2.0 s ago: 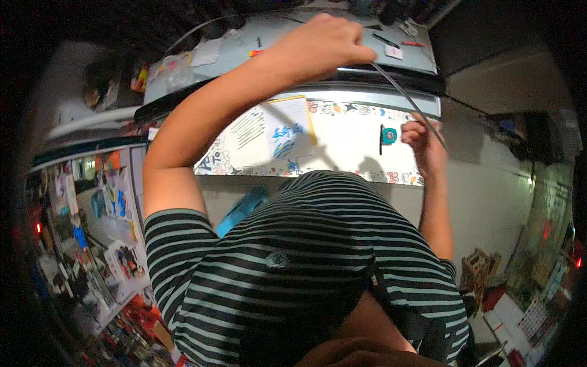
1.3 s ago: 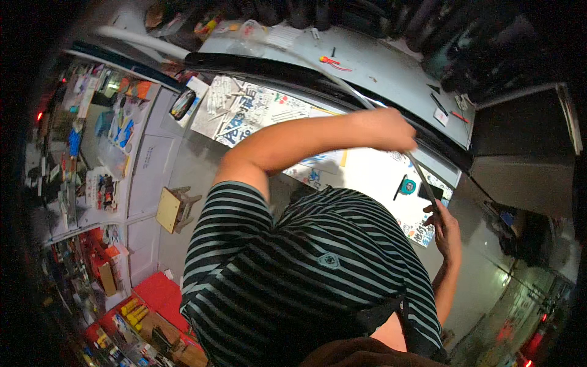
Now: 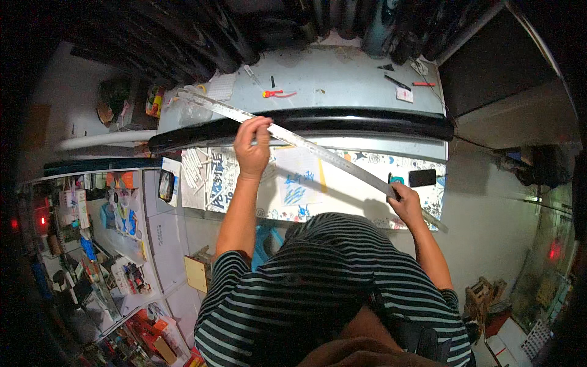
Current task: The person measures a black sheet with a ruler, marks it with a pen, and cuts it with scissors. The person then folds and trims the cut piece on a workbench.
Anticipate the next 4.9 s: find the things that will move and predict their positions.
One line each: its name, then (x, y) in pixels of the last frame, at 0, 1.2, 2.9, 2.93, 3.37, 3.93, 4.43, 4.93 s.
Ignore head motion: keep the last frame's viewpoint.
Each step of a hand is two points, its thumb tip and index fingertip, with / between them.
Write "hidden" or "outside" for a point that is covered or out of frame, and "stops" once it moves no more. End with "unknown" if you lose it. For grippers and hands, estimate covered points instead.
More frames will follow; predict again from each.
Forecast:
long steel ruler: (316, 150) (339, 150) (346, 159) (346, 160) (341, 179) (351, 160) (355, 157) (350, 152)
short rolled black film sheet: hidden (288, 16) (363, 181) (362, 181) (354, 165) (347, 173) stops
long black film roll: (307, 120) (307, 120) (307, 120) (307, 120) (307, 120) (307, 120) (307, 120) (319, 122)
left hand: (264, 125)/(266, 121) (272, 4)/(283, 8) (326, 208)/(328, 185) (326, 205)/(327, 182) (320, 169)/(319, 146) (300, 158)/(283, 152) (285, 160)/(283, 158) (307, 135)/(310, 109)
right hand: (390, 199)/(391, 186) (404, 220)/(409, 207) (406, 223)/(409, 211) (405, 223)/(409, 211) (395, 229)/(397, 218) (407, 193)/(407, 180) (399, 166)/(397, 154) (396, 159)/(392, 149)

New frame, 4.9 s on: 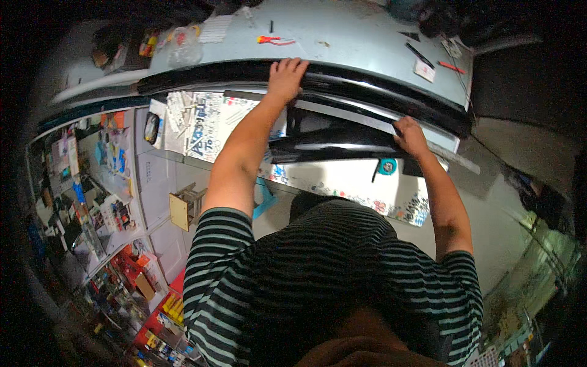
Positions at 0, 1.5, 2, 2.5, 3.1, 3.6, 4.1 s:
long steel ruler: (349, 115) (350, 114) (335, 113) stops
long black film roll: (316, 77) (328, 77) (309, 70) (300, 69) (309, 54) (327, 59) (327, 58)
left hand: (299, 89)/(307, 62) (303, 91)/(311, 59) (282, 81)/(253, 70) (244, 62)/(251, 64) (248, 47)/(254, 55) (291, 82)/(283, 77) (294, 125)/(278, 120)
right hand: (396, 138)/(395, 125) (389, 134)/(390, 125) (463, 119)/(468, 121) (473, 111)/(465, 114) (473, 108)/(465, 107) (460, 119)/(468, 121) (413, 142)/(418, 135)

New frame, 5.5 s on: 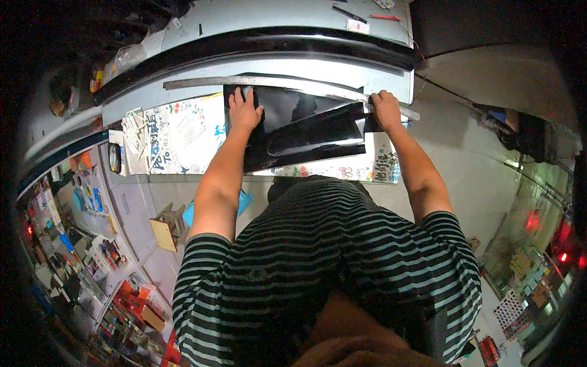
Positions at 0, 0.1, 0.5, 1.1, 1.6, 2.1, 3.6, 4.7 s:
red pen-shaped cutter: (385, 17) (385, 17) (385, 17) (385, 17) (372, 13) (352, 7) (287, 82) (298, 83)
left hand: (261, 107)/(250, 89) (260, 105)/(248, 86) (258, 95)/(245, 79) (266, 87)/(246, 73) (269, 88)/(250, 73) (267, 84)/(249, 73) (280, 78)/(292, 79) (296, 83)/(305, 87)
right hand: (376, 104)/(374, 98) (376, 102)/(374, 96) (375, 99)/(374, 94) (377, 40)/(376, 29) (382, 23)/(382, 20) (354, 7)/(350, 7) (299, 98)/(292, 104) (303, 97)/(301, 110)

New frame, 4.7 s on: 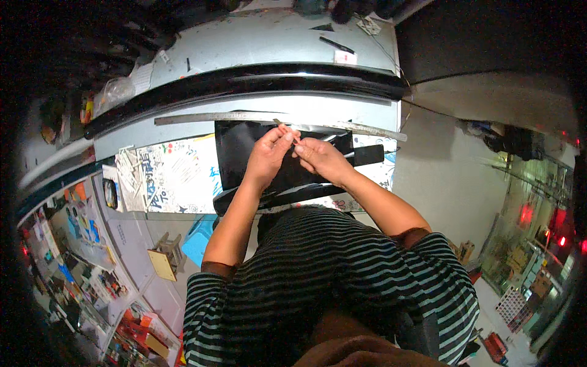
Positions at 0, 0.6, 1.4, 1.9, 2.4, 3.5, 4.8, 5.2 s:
short rolled black film sheet: (286, 172) (286, 172) (284, 163) (285, 160) (284, 155) (274, 159) stops
red pen-shaped cutter: (292, 136) (280, 135) (307, 130) (350, 121) (355, 122) (328, 118) (299, 116) (300, 116)
left hand: (290, 133)/(298, 135) (268, 122)/(280, 126) (272, 139)/(265, 125) (231, 142)/(211, 141) (229, 134)/(219, 138) (250, 132)/(249, 111) stops
right hand: (297, 146)/(295, 158) (294, 154)/(294, 160) (313, 137)/(314, 133) (350, 128)/(358, 124) (349, 132)/(358, 132) (332, 123)/(336, 119) (303, 120)/(306, 118) (305, 123)/(308, 120)

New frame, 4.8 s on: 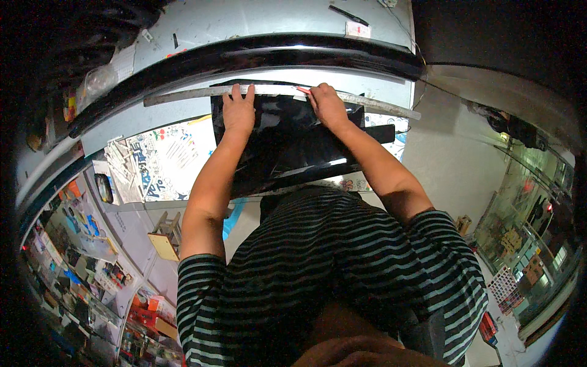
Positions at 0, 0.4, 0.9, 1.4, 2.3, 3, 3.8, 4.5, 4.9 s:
long steel ruler: (280, 90) (280, 90) (281, 90) (290, 90) (280, 88) (280, 87) (280, 86) (252, 90) (258, 89)
red pen-shaped cutter: (305, 91) (306, 91) (307, 90) (237, 84) (219, 85) (219, 86) (227, 84) (244, 83) (252, 83)
left hand: (251, 109)/(251, 85) (251, 109)/(251, 86) (251, 108)/(251, 86) (253, 109)/(240, 88) (255, 109)/(237, 94) (254, 104)/(236, 89) (255, 106)/(240, 98) (256, 104)/(239, 87) (256, 101)/(239, 87)
right hand: (310, 96)/(313, 94) (312, 99)/(315, 95) (312, 96)/(315, 92) (250, 89)/(251, 85) (230, 88)/(232, 84) (229, 90)/(230, 86) (238, 88)/(239, 86) (253, 86)/(255, 85) (262, 86)/(262, 84)

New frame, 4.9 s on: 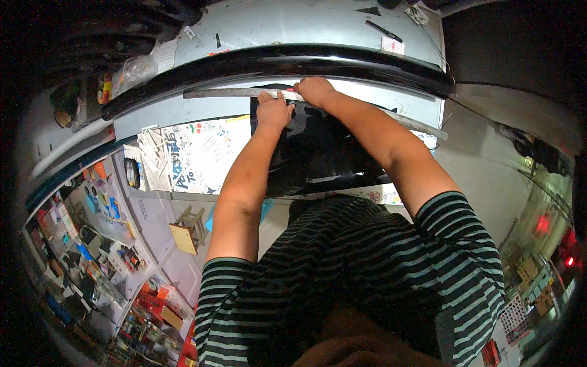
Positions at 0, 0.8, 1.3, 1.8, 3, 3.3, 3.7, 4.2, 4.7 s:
long steel ruler: (295, 95) (315, 99) (321, 100) (322, 101) (329, 102) stops
red pen-shaped cutter: (291, 89) (313, 91) (325, 93) (335, 96) (355, 101) (364, 103) (375, 105) (390, 110) (398, 112)
left hand: (293, 106)/(277, 92) (303, 95)/(284, 96) stops
right hand: (300, 93)/(300, 92) (324, 95)/(320, 94) (338, 98)/(333, 96) (348, 100)/(345, 99) (367, 107)/(364, 105) (375, 108)/(372, 106) (388, 111)/(384, 109) (401, 116)/(397, 113) (409, 118)/(404, 115)

